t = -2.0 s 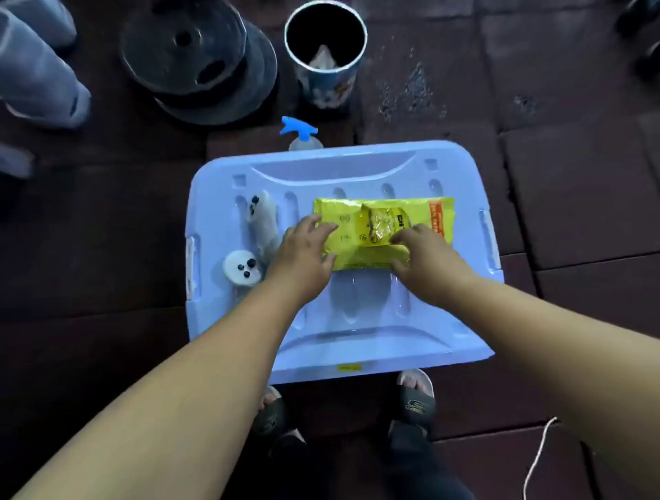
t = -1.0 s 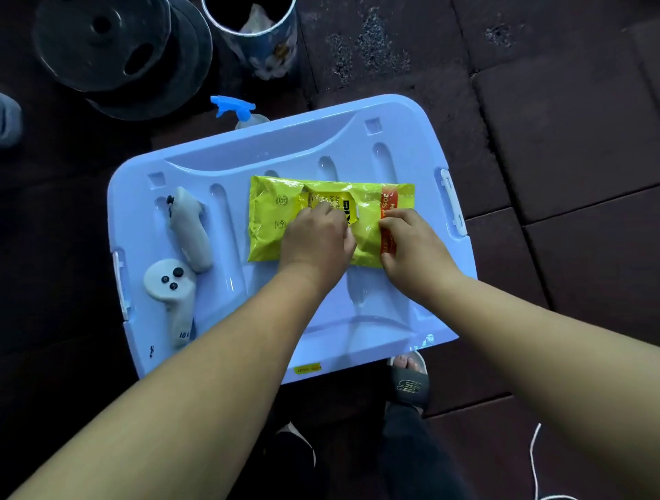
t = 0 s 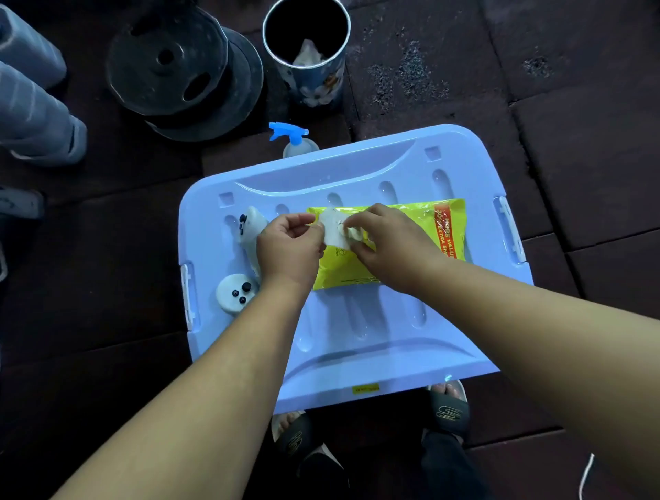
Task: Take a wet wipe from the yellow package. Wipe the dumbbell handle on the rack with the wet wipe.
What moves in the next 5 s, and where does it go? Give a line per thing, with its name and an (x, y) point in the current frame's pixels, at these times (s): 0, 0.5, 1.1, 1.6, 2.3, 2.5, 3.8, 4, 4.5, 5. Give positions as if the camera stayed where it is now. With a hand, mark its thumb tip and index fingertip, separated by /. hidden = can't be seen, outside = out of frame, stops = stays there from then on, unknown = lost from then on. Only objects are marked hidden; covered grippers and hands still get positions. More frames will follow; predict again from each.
white wet wipe: (374, 233) (371, 232) (389, 219) (448, 197) hidden hidden outside outside outside outside
left hand: (315, 225)/(313, 221) (320, 233)/(317, 231) (322, 230)/(318, 228) (345, 236)/(348, 240) unknown
right hand: (353, 240)/(346, 225) (372, 235)/(372, 232) (404, 210)/(405, 210) (461, 197)/(447, 149) unknown

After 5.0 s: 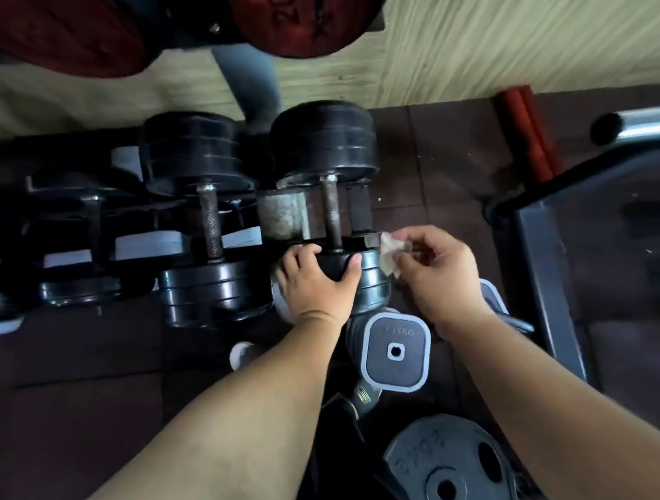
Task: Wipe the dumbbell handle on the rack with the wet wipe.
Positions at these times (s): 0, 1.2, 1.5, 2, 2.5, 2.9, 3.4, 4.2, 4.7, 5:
white wet wipe: (391, 254) (337, 201) (338, 202) (330, 203) (332, 227) (334, 234) (334, 217) (336, 231) (341, 222) (343, 199)
right hand: (401, 257)/(394, 240) (340, 200)/(341, 191) (343, 204)/(339, 191) (330, 205)/(324, 196) (332, 225)/(325, 223) (338, 232)/(328, 233) (341, 215)/(330, 214) (334, 234)/(338, 234) (336, 220)/(345, 222) (346, 202)/(343, 202)

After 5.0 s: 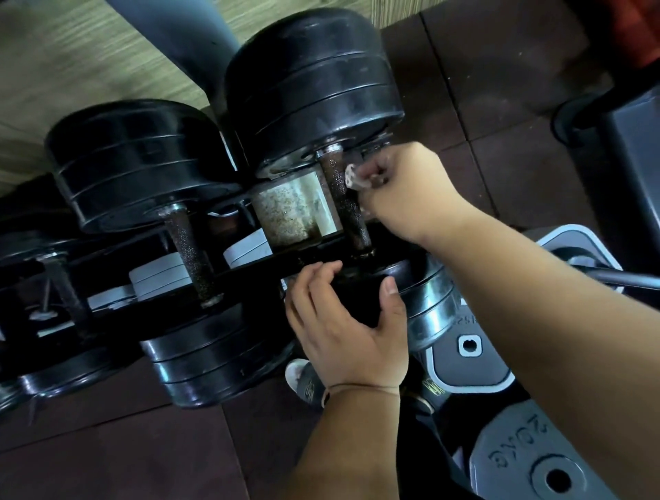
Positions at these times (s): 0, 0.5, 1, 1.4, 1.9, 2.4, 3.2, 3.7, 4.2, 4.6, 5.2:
white wet wipe: (356, 179) (353, 200) (351, 204) (344, 187) (344, 183) (343, 178) (309, 235) (209, 283) (178, 243) (185, 242) (211, 257)
left hand: (383, 279)/(342, 265) (383, 280)/(342, 266) (386, 281)/(344, 266) (385, 281)/(344, 266) (384, 282)/(343, 267) (384, 279)/(342, 266) (321, 303)/(262, 281) (178, 314)/(132, 316) (178, 320)/(154, 313) (179, 320)/(159, 317) (174, 321)/(158, 317)
right hand: (362, 183)/(358, 184) (346, 186)/(353, 186) (345, 194)/(345, 194) (338, 177)/(339, 174) (349, 178)/(342, 179) (339, 166)/(338, 162) (310, 228)/(310, 219) (203, 287)/(199, 268) (170, 245)/(171, 235) (181, 239)/(184, 222) (219, 259)/(210, 259)

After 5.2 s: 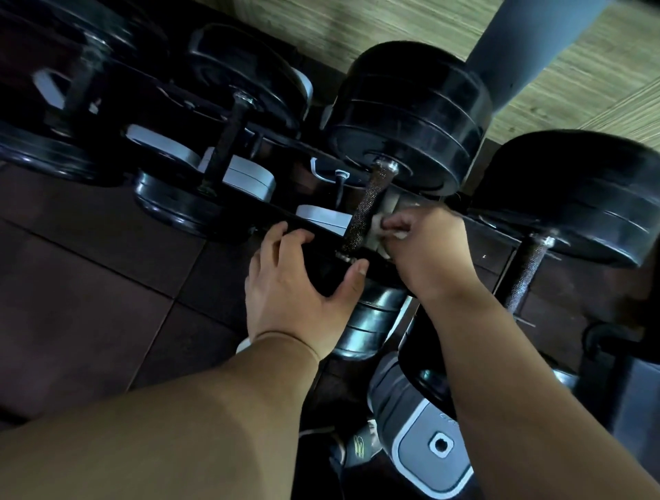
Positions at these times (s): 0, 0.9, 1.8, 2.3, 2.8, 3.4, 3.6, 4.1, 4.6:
white wet wipe: (383, 227) (390, 196) (373, 198) (365, 228) (385, 196) (369, 232) (390, 191) (395, 190) (387, 193)
right hand: (389, 234)/(381, 227) (376, 202)/(387, 188) (362, 196)/(367, 187) (355, 232)/(353, 221) (375, 189)/(386, 191) (359, 230)/(369, 231) (386, 183)/(387, 190) (390, 186)/(395, 194) (383, 190)/(389, 198)

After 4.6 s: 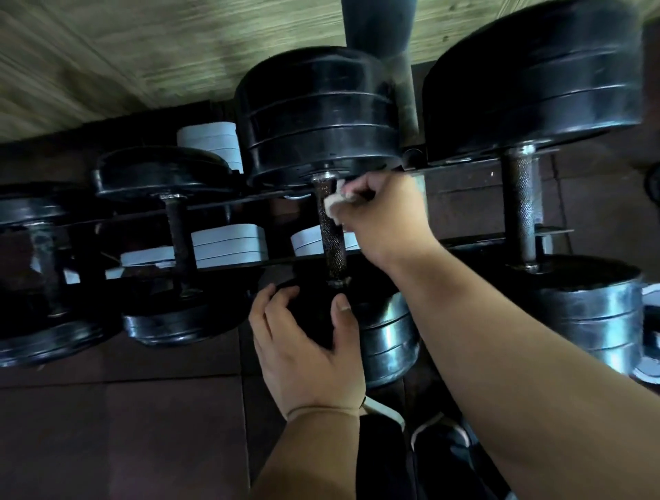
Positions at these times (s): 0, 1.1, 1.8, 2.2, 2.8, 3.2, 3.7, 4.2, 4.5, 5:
white wet wipe: (338, 204) (313, 226) (179, 274) (171, 222) (176, 247) (195, 274) (159, 234) (170, 264) (183, 262) (186, 258)
left hand: (337, 301)/(301, 287) (337, 299)/(302, 288) (134, 294)/(148, 294) (138, 293)/(142, 289) (118, 295)/(141, 288) (147, 302)/(132, 297) (167, 308)/(135, 303) (162, 307)/(137, 304) (153, 307)/(139, 305) (155, 308)/(139, 301)
right hand: (332, 204)/(342, 207) (315, 232)/(319, 217) (182, 271)/(175, 260) (166, 214)/(169, 206) (170, 252)/(169, 241) (206, 277)/(178, 272) (158, 236)/(149, 224) (169, 265)/(165, 259) (176, 262)/(176, 253) (181, 257)/(183, 245)

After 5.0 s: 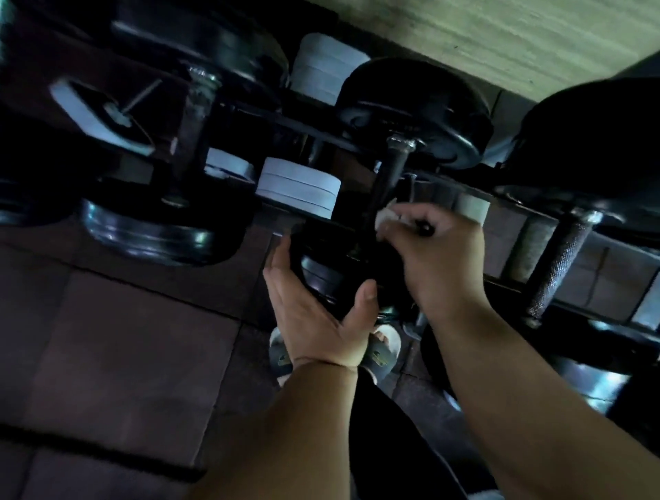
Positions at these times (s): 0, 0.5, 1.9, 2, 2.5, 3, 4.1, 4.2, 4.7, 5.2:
white wet wipe: (388, 220) (387, 217) (232, 131) (225, 114) (197, 136) (186, 127) (162, 146) (156, 173) (179, 172) (182, 189)
left hand: (369, 271)/(293, 237) (368, 274)/(291, 238) (150, 194)/(127, 184) (149, 197)/(126, 189) (150, 198)/(127, 189) (151, 202)/(129, 193) (146, 198)/(128, 193) stops
right hand: (384, 216)/(389, 203) (387, 214)/(386, 208) (213, 132)/(234, 121) (214, 114)/(233, 111) (191, 136)/(196, 134) (181, 122)/(183, 119) (164, 146)/(152, 136) (159, 179)/(154, 164) (168, 181)/(158, 167) (197, 198)/(179, 189)

